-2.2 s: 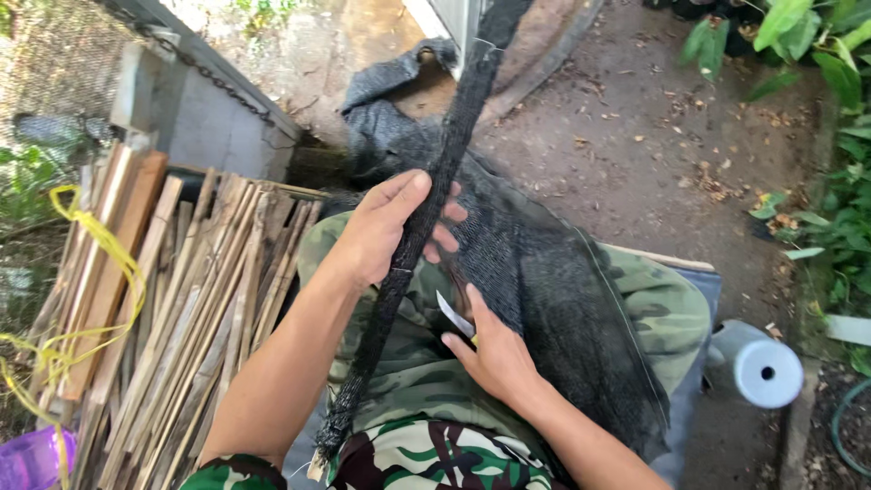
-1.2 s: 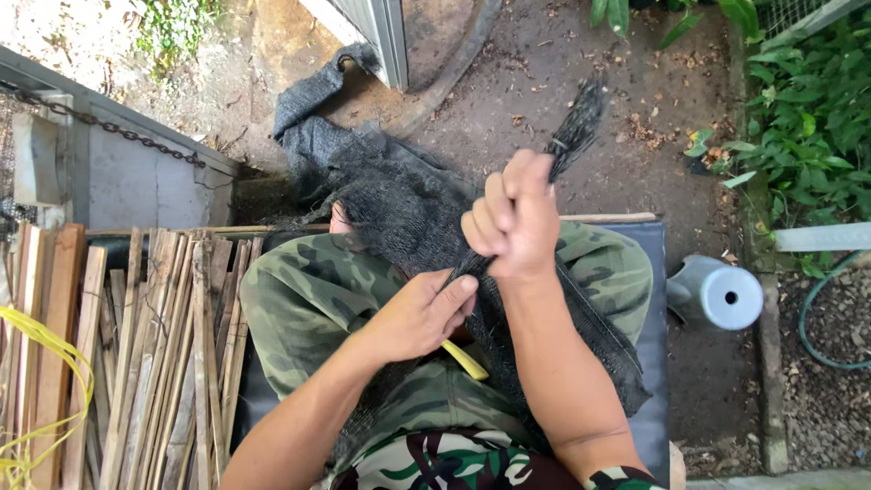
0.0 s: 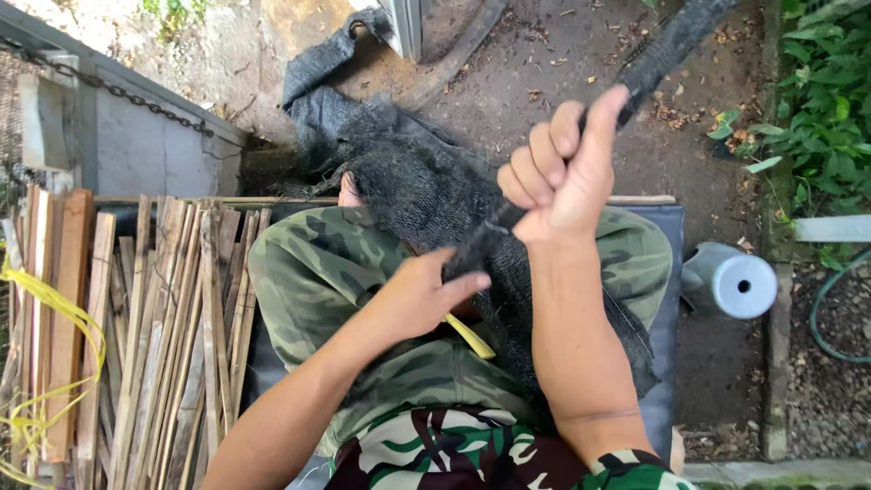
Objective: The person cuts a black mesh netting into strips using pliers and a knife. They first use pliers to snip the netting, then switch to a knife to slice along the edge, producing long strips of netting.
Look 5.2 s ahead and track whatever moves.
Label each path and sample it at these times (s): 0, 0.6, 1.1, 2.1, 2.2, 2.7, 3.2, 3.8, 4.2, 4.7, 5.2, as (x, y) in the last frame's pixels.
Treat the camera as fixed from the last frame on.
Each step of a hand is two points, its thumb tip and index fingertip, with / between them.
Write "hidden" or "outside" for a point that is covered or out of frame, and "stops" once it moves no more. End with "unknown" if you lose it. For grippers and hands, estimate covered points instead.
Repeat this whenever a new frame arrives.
wooden stick wrapped in black mesh: (505, 222) (545, 181) (574, 166) (589, 135) (591, 134) (591, 115) (624, 102) (489, 78) (451, 62) (518, 48) (430, 12)
left hand: (484, 279)/(455, 282) (481, 285)/(460, 285) (481, 289)/(450, 289) (433, 312)/(409, 284) (421, 304)/(399, 291) (477, 314)/(462, 321) (480, 300)/(461, 292) (424, 278)/(431, 308) (399, 242)/(429, 289) (431, 244)/(444, 236) (405, 233)/(422, 269)
right hand: (626, 100)/(568, 159) (618, 106)/(566, 143) (668, 89)/(605, 137) (660, 95)/(584, 123) (673, 93)/(583, 90) (543, 189)/(521, 228) (571, 149)/(539, 204) (440, 259)/(456, 227) (450, 281)/(469, 290) (475, 249)/(485, 192) (459, 251)/(456, 281)

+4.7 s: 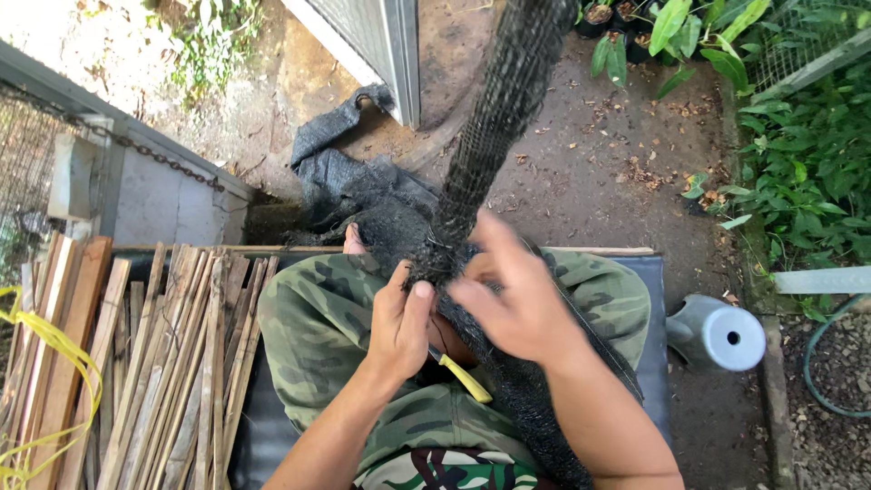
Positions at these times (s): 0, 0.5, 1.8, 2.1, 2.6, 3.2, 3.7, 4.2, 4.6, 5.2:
wooden stick wrapped in black mesh: (497, 116) (423, 87) (309, 136) (301, 130) (355, 110) (359, 123) (363, 119) (371, 104) (428, 101) (435, 97)
yellow-handled knife: (456, 370) (456, 370) hidden (471, 363) (427, 330) (399, 272) (416, 251) (448, 221) (513, 249) (580, 293)
left hand: (424, 282)/(436, 276) (400, 274)/(416, 308) (353, 242)/(353, 224) (335, 244)/(330, 224) (359, 234)/(349, 227) (376, 248)/(378, 241) (385, 258)/(389, 245) (404, 244)/(386, 218) (414, 247)/(390, 213) (410, 244)/(398, 207)
right hand: (462, 286)/(471, 235) (450, 290)/(449, 319) (436, 387)/(447, 357) (464, 371)/(462, 362) (438, 316)/(384, 315) (403, 289)/(394, 245) (425, 268)/(407, 248) (453, 246)/(443, 235) (507, 275)/(512, 237) (585, 322)/(578, 287)

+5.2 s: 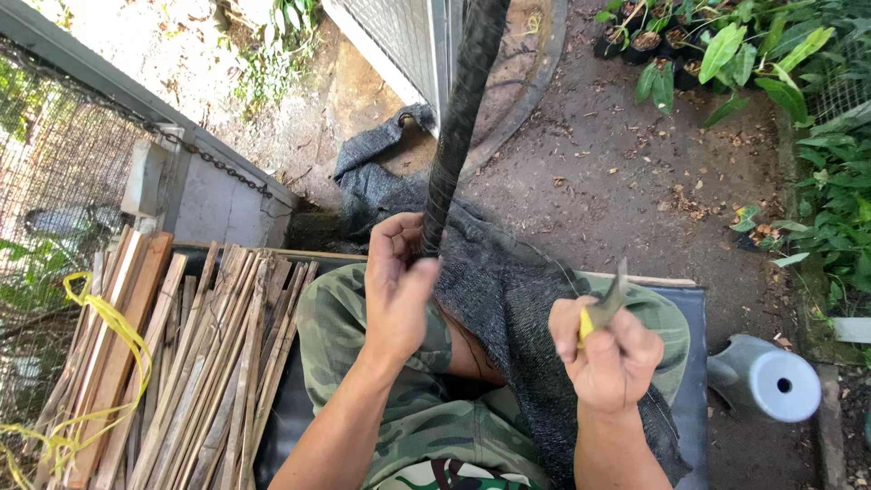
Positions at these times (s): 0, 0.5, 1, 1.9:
wooden stick wrapped in black mesh: (460, 116) (430, 133) (429, 143) (405, 156)
yellow-handled knife: (597, 312) (600, 300) (508, 300) (475, 283)
left hand: (430, 255)/(421, 219) (444, 263)/(438, 233) (438, 268)/(430, 239) (450, 277)/(433, 254)
right hand: (603, 341)/(596, 305) (537, 289)/(595, 221) (482, 295)/(481, 296) (490, 299)/(479, 274)

